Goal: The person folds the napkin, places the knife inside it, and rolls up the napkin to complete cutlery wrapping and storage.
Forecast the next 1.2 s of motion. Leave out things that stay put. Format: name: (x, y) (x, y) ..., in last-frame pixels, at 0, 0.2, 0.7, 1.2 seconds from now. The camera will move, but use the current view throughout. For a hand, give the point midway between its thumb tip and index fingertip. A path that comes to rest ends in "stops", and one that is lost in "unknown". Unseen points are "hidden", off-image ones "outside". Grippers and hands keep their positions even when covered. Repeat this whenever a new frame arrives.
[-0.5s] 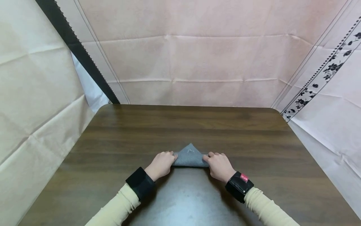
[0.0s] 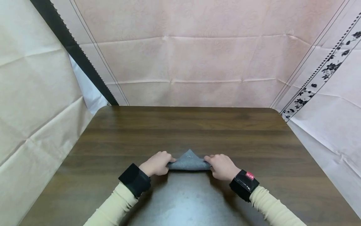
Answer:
left hand: (170, 164) (171, 164) (171, 152) (178, 167)
right hand: (207, 165) (207, 163) (205, 151) (199, 163)

